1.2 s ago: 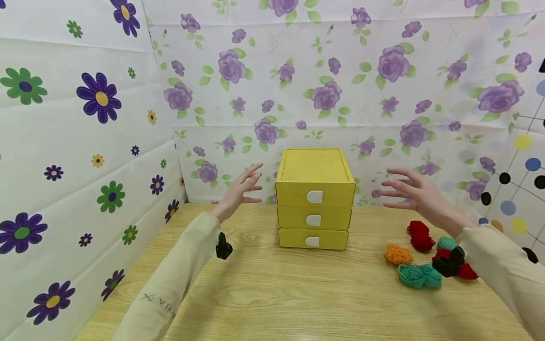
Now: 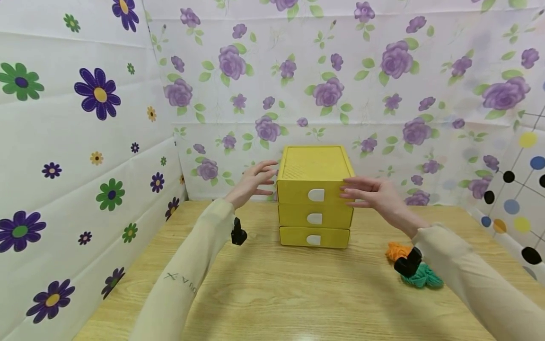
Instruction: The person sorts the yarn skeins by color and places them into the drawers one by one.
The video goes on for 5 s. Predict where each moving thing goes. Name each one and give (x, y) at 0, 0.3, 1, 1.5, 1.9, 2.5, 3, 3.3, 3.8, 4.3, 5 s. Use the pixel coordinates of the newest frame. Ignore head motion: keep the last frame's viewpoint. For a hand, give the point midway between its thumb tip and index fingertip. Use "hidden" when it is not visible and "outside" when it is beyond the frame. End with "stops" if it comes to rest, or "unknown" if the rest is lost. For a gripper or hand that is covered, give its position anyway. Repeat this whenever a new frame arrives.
top yellow drawer with white handle: (316, 193) (316, 193) (316, 193) (316, 193) (316, 193) (316, 196) (317, 200) (317, 202) (317, 206) (318, 209) (318, 211)
right hand: (341, 185) (334, 188) (322, 193) (320, 193) (320, 192) (321, 196) (322, 199) (323, 200) (323, 205) (324, 207) (325, 210)

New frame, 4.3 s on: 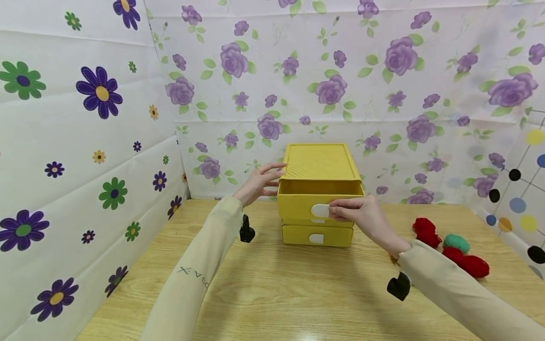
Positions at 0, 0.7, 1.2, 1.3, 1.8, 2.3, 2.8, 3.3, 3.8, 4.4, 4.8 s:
right hand: (327, 206) (329, 209) (328, 211) (330, 210) (355, 201) (383, 190) (393, 199) (397, 212) (403, 232) (399, 243) (394, 246)

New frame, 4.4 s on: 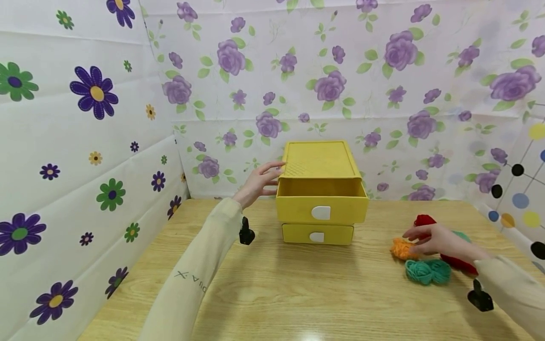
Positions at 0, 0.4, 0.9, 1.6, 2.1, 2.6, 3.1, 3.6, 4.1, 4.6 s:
orange yarn skein: (404, 250) (404, 250) (402, 249) (401, 223) (399, 208) (394, 189) (385, 177) (367, 172) (352, 172) (338, 176)
right hand: (400, 241) (395, 244) (392, 244) (393, 218) (392, 202) (389, 185) (379, 172) (362, 168) (346, 169) (333, 173)

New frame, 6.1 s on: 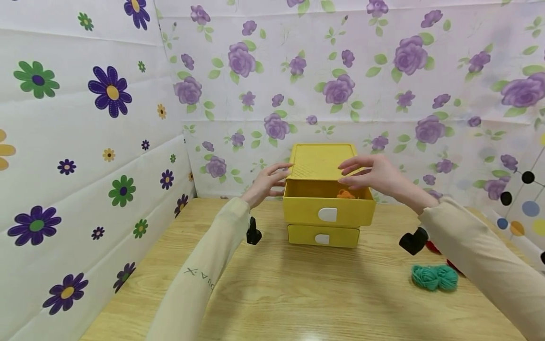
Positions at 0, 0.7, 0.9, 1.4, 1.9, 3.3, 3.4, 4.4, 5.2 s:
top yellow drawer with white handle: (328, 211) (328, 211) (328, 211) (328, 211) (327, 211) (326, 206) (326, 205) (326, 193) (326, 192)
right hand: (335, 174) (341, 181) (341, 187) (338, 203) (336, 209) (331, 206) (330, 205) (328, 193) (330, 193)

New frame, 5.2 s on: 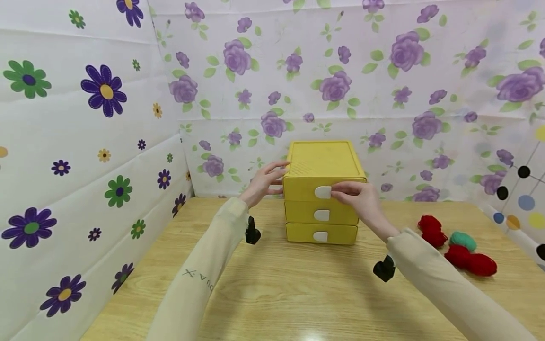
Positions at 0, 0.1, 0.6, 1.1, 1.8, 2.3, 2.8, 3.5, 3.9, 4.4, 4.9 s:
middle yellow drawer with white handle: (322, 213) (322, 213) (322, 213) (322, 213) (322, 214) (322, 218) (323, 223) (323, 231) stops
right hand: (327, 190) (330, 192) (330, 209) (325, 214) (324, 212) (325, 218) (325, 223) (326, 232) (327, 235) (328, 236) (339, 229)

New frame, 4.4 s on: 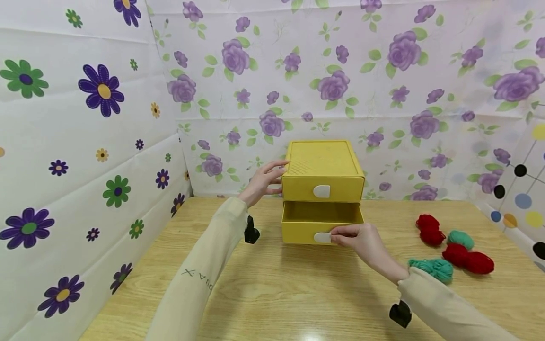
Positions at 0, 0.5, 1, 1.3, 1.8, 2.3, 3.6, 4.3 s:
small red yarn skein: (430, 230) (430, 230) (430, 230) (430, 230) (430, 230) (430, 230) (427, 227) (420, 223)
right hand: (326, 235) (338, 228) (370, 214) (387, 208) (411, 202) (420, 206) (417, 228) (416, 221)

